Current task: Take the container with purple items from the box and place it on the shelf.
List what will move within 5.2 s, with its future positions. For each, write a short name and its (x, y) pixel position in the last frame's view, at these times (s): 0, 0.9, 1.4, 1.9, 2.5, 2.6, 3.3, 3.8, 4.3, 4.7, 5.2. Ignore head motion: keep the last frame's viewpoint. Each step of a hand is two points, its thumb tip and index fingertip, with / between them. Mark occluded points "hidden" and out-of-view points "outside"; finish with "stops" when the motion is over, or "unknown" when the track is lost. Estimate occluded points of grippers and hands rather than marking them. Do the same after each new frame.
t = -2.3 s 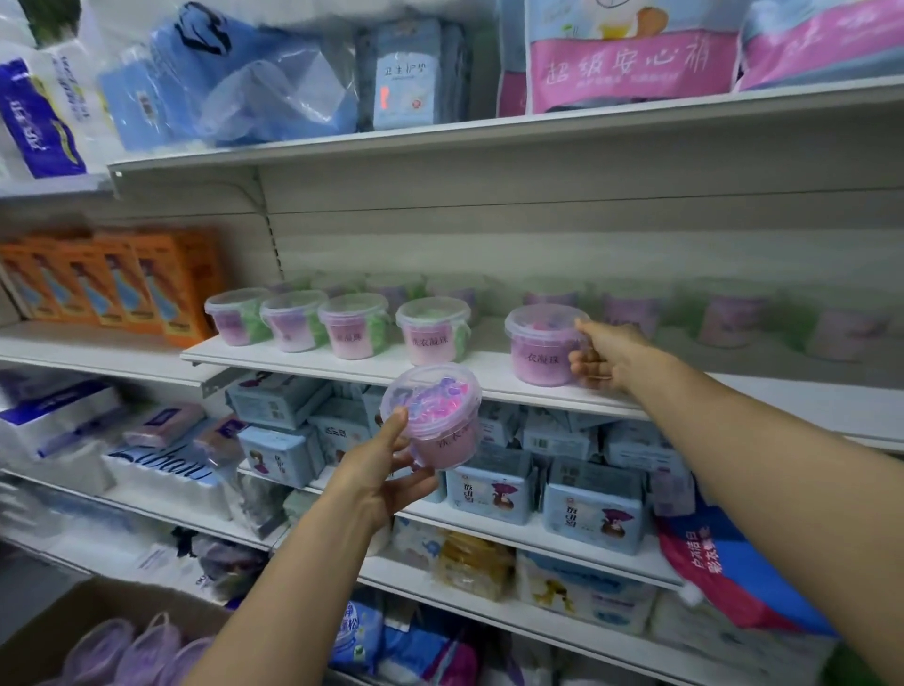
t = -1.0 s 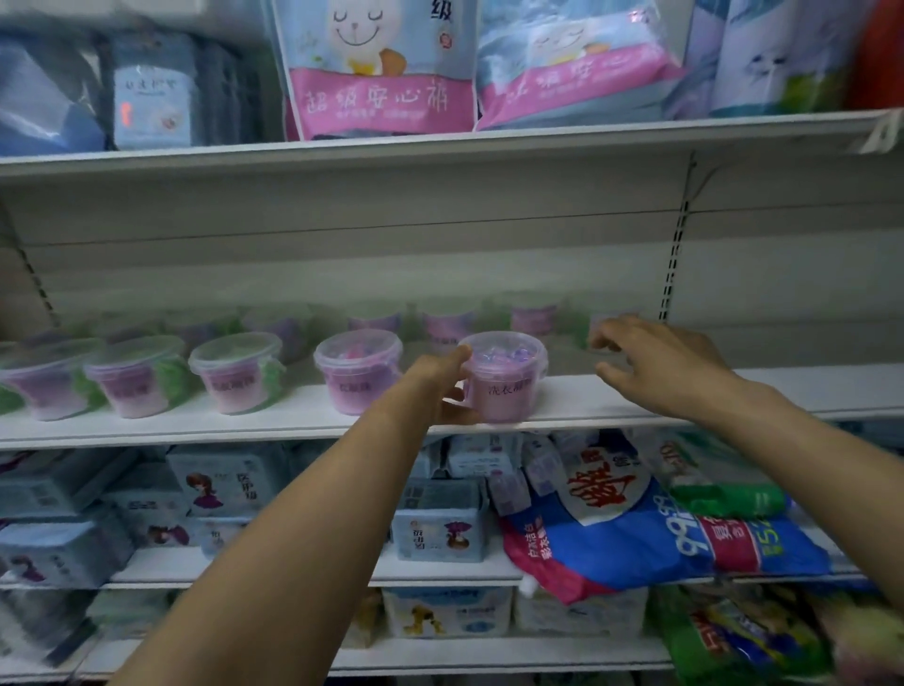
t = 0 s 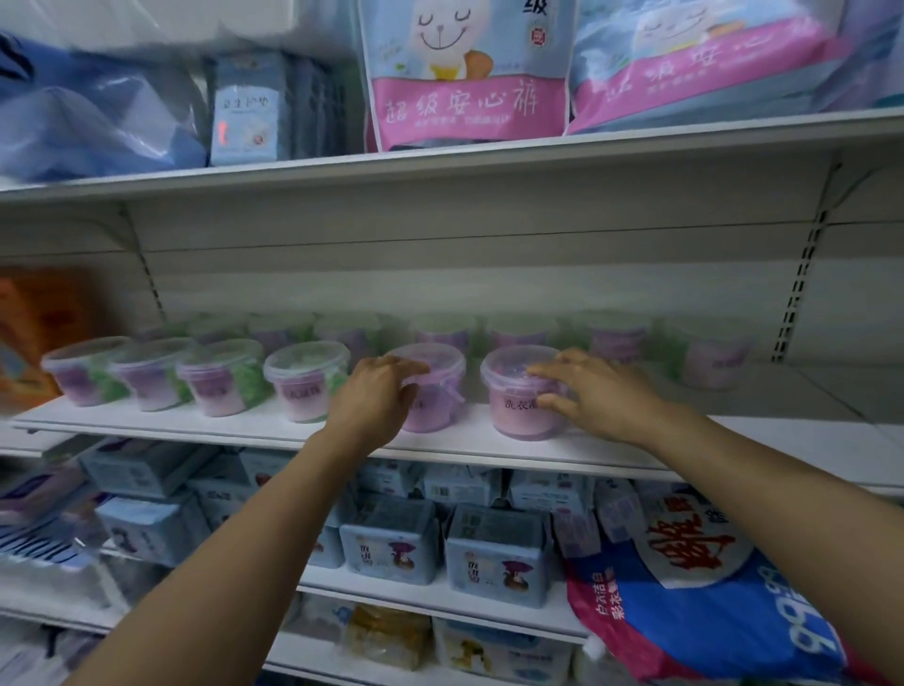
clear tub of purple laundry pods: hidden outside outside outside outside outside outside outside outside (649, 554) (697, 417)
clear tub of purple laundry pods: hidden outside outside outside outside outside outside outside outside (481, 656) (609, 569)
left hand: (411, 386)/(424, 365) outside outside outside outside outside outside outside outside (442, 658)/(433, 669) (574, 562)/(561, 579)
right hand: (538, 396)/(528, 365) (119, 587)/(83, 543) outside outside outside outside outside outside (307, 643)/(311, 656) (684, 491)/(713, 505) (729, 394)/(744, 397)

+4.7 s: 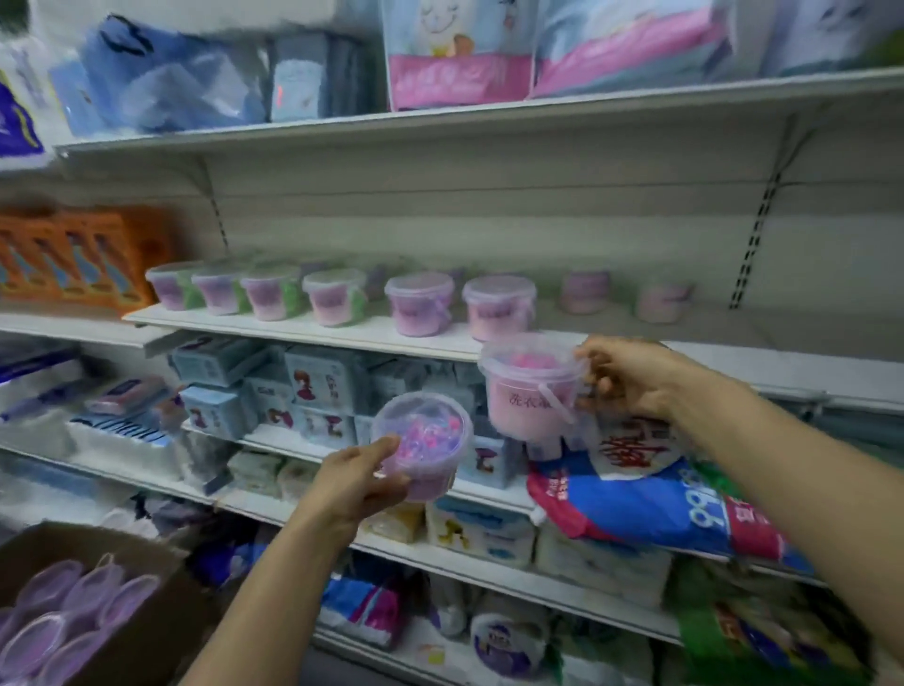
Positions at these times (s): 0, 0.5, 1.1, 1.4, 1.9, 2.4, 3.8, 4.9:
clear tub of purple laundry pods: (533, 386) (608, 322) (596, 318) (596, 318) (596, 318) (611, 315) (588, 320) (588, 320)
clear tub of purple laundry pods: (422, 444) (513, 408) (516, 390) (584, 388) (726, 334) (719, 330) stops
left hand: (398, 442)/(395, 458) (492, 400)/(487, 418) (497, 379)/(487, 395) (565, 375)/(551, 390) (722, 314)/(695, 330) (635, 317)/(623, 292) (329, 412)/(310, 367) outside
right hand: (569, 356)/(581, 361) (640, 309)/(647, 309) (645, 297)/(647, 310) (715, 320)/(714, 324) (886, 332)/(881, 332) (804, 324)/(789, 299) (431, 371)/(416, 331) (32, 541)/(32, 532)

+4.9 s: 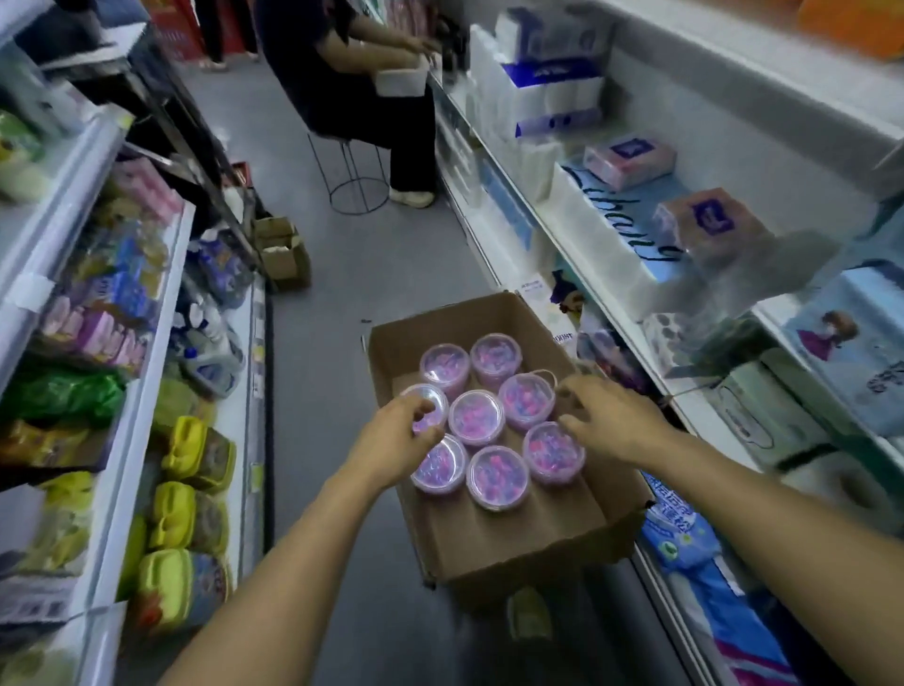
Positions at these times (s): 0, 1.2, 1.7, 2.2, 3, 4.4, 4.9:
clear tub of purple laundry pods: (476, 417) (495, 397) (589, 437) outside hidden hidden hidden
clear tub of purple laundry pods: (425, 407) (433, 394) (475, 442) outside hidden hidden hidden
left hand: (441, 426)/(433, 405) (427, 390)/(416, 382) (458, 443)/(441, 456) outside unknown
right hand: (560, 415)/(557, 389) (514, 392)/(518, 396) (627, 421)/(630, 445) unknown

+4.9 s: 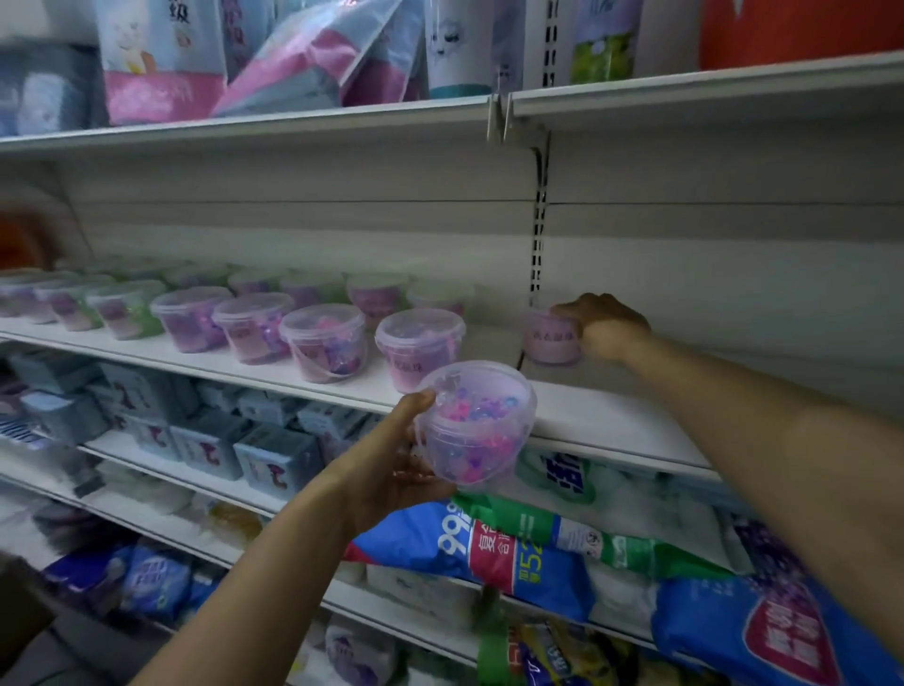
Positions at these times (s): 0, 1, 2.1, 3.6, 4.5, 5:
clear tub of purple laundry pods: (552, 331) (565, 327) (568, 320) (547, 327) stops
clear tub of purple laundry pods: (475, 421) (664, 404) (659, 339) hidden hidden hidden
left hand: (435, 400)/(450, 440) (649, 332)/(644, 333) (553, 309)/(567, 297) (80, 493)/(64, 428) outside outside
right hand: (575, 337)/(547, 317) (841, 383)/(803, 352) (686, 335)/(685, 317) (264, 428)/(242, 366) outside outside

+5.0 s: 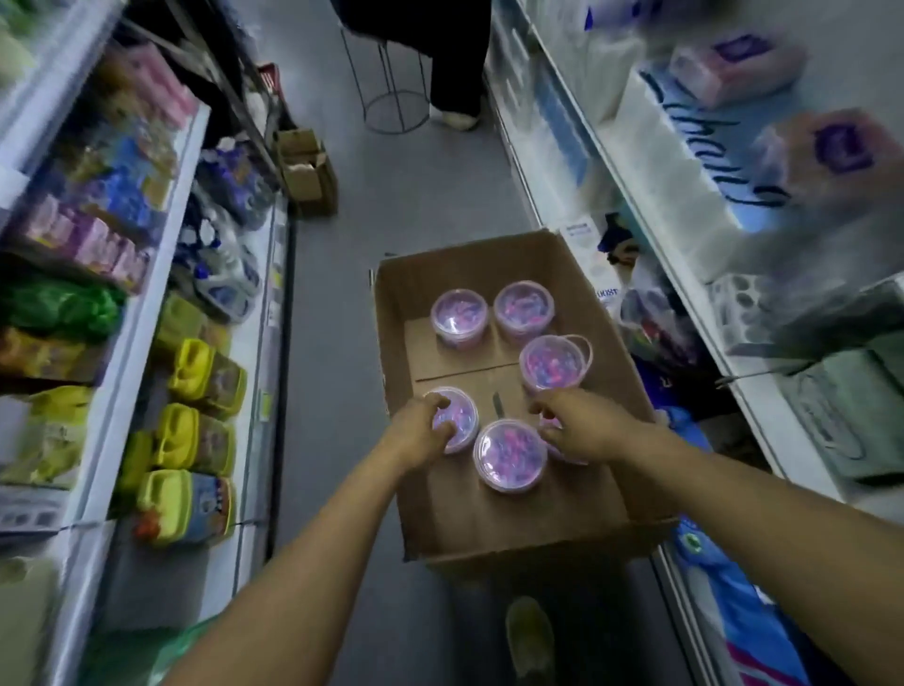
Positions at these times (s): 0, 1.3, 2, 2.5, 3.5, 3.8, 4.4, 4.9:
clear tub of purple laundry pods: (510, 455) (554, 405) outside hidden hidden hidden hidden hidden
clear tub of purple laundry pods: (449, 419) (467, 411) outside hidden hidden hidden hidden hidden
left hand: (452, 424)/(447, 400) (447, 410)/(433, 416) outside unknown
right hand: (539, 426)/(530, 408) (590, 398)/(594, 410) outside unknown

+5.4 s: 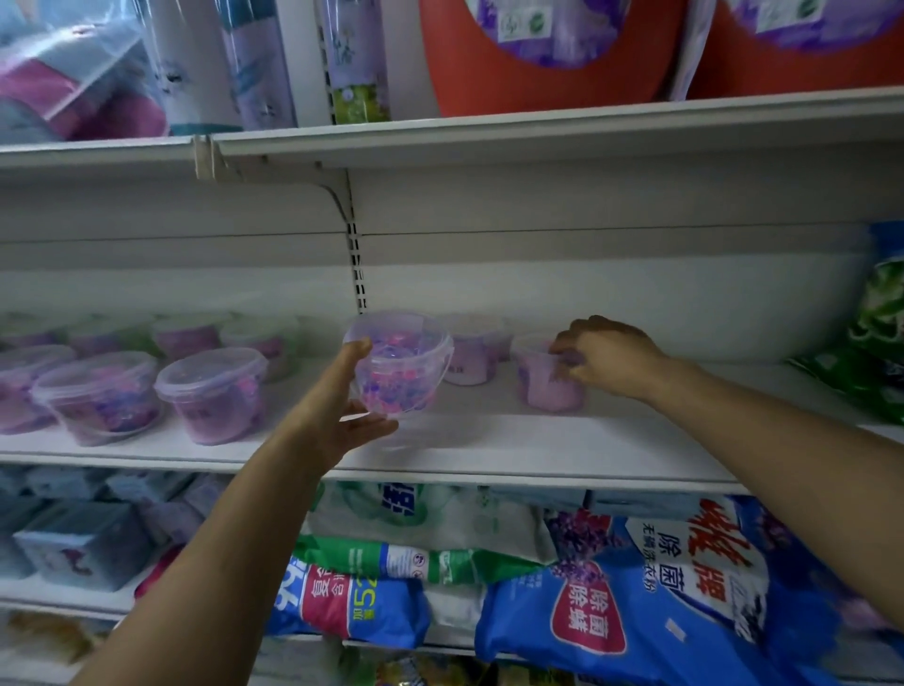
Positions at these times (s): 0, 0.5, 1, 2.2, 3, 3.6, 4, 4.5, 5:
clear tub of purple laundry pods: (551, 371) (556, 353) (584, 356) (571, 353) (566, 347) (566, 347) hidden hidden hidden
clear tub of purple laundry pods: (400, 364) (428, 361) (544, 365) (776, 394) (665, 348) (660, 347) (624, 365) hidden hidden
left hand: (371, 347)/(373, 364) (391, 343)/(390, 366) (497, 350)/(493, 368) (574, 361)/(570, 336) (546, 336)/(560, 329) (554, 355)/(550, 325) (284, 416)/(273, 361) outside outside
right hand: (553, 367)/(549, 346) (556, 352)/(550, 335) (640, 342)/(621, 302) (719, 357)/(707, 361) (693, 346)/(653, 334) (658, 352)/(642, 322) (461, 370)/(450, 319) outside outside

